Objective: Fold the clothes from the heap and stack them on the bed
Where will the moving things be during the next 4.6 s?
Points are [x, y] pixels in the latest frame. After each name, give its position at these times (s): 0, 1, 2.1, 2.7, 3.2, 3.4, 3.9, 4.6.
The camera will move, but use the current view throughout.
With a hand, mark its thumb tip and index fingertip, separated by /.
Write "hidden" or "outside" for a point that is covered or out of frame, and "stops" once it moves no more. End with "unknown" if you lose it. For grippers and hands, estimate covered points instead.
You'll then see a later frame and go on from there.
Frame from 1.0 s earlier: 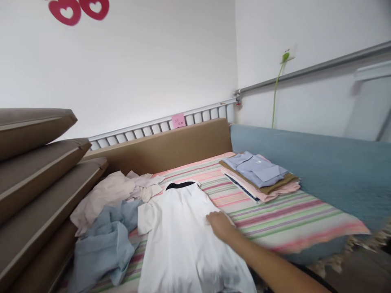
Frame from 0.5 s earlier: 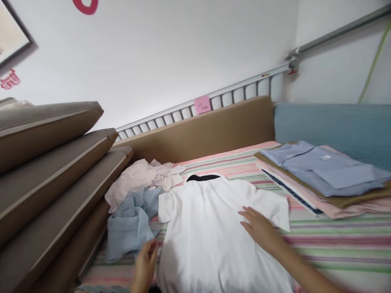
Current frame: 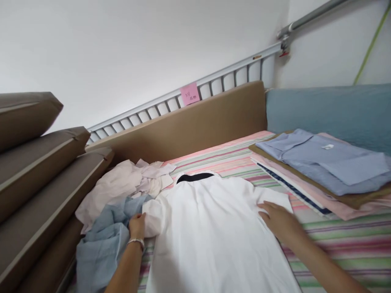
white T-shirt with black collar: [211, 232] [211, 235] [207, 252] [207, 272] [206, 287] [211, 284] [205, 265] [208, 246]
left hand: [143, 214]/[145, 217] [178, 226]/[174, 212] outside outside outside outside [194, 279]/[191, 252] [190, 219]/[186, 207]
right hand: [262, 211]/[257, 206] [289, 208]/[292, 204] outside outside outside outside [240, 276]/[236, 251] [214, 220]/[214, 208]

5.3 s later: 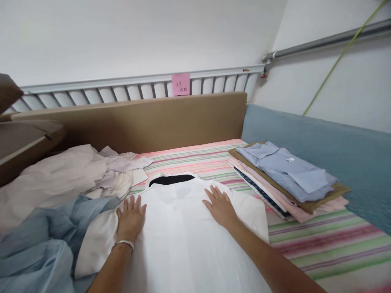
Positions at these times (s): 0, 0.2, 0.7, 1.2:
white T-shirt with black collar: [180, 240] [179, 239] [181, 259] [181, 258]
left hand: [143, 206]/[139, 197] [143, 207]/[139, 197] [173, 267]/[175, 241] outside/[146, 288]
right hand: [204, 200]/[205, 190] [205, 201]/[205, 191] [197, 255]/[189, 233] [284, 249]/[274, 240]

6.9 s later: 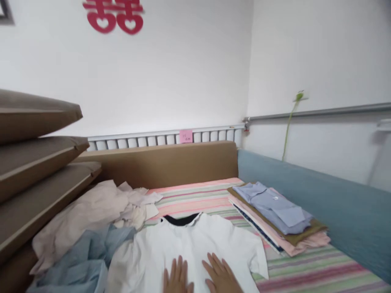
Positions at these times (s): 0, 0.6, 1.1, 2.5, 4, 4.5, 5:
white T-shirt with black collar: [191, 260] [190, 283] [188, 291] outside [194, 291] stops
left hand: [177, 278]/[179, 261] outside/[154, 272] outside/[152, 274] outside outside outside outside/[206, 269]
right hand: [209, 277]/[202, 260] [226, 283]/[215, 262] [225, 282]/[216, 262] outside unknown

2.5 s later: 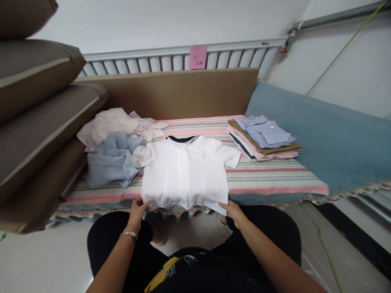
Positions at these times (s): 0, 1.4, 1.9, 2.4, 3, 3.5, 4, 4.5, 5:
left hand: [151, 199]/[146, 198] [169, 184]/[168, 172] [191, 184]/[193, 173] [197, 169]/[194, 160] [196, 163]/[193, 155] [218, 193]/[221, 186] [225, 209]/[219, 205] [225, 196]/[226, 202] [230, 201]/[232, 206]

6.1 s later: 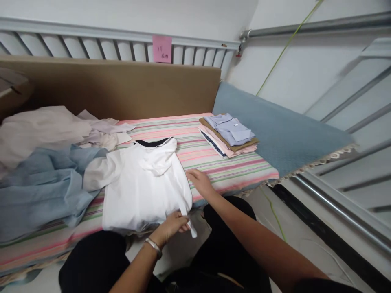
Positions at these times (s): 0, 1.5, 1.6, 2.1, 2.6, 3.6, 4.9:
white T-shirt with black collar: [145, 186] [153, 181] [153, 180] [149, 177] [150, 177] [148, 175] [152, 183]
left hand: [189, 220]/[189, 225] [180, 137]/[178, 137] [182, 139]/[178, 138] [173, 137]/[171, 138] [172, 140]/[171, 139] [179, 144]/[177, 138] [145, 163]/[141, 165]
right hand: [186, 175]/[183, 175] [171, 168]/[169, 170] [170, 169]/[169, 170] [172, 168]/[168, 169] [171, 168]/[168, 169] [174, 175]/[175, 180] [182, 151]/[177, 148]

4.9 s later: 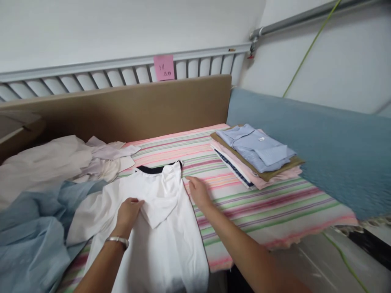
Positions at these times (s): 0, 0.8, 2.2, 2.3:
white T-shirt with black collar: [153, 228] [147, 229] [155, 235] [142, 249]
left hand: [144, 200]/[140, 201] [138, 226]/[136, 213] [101, 292]/[102, 269] outside
right hand: [189, 182]/[183, 177] [172, 177]/[172, 169] [160, 196]/[159, 185] [146, 201]/[145, 190]

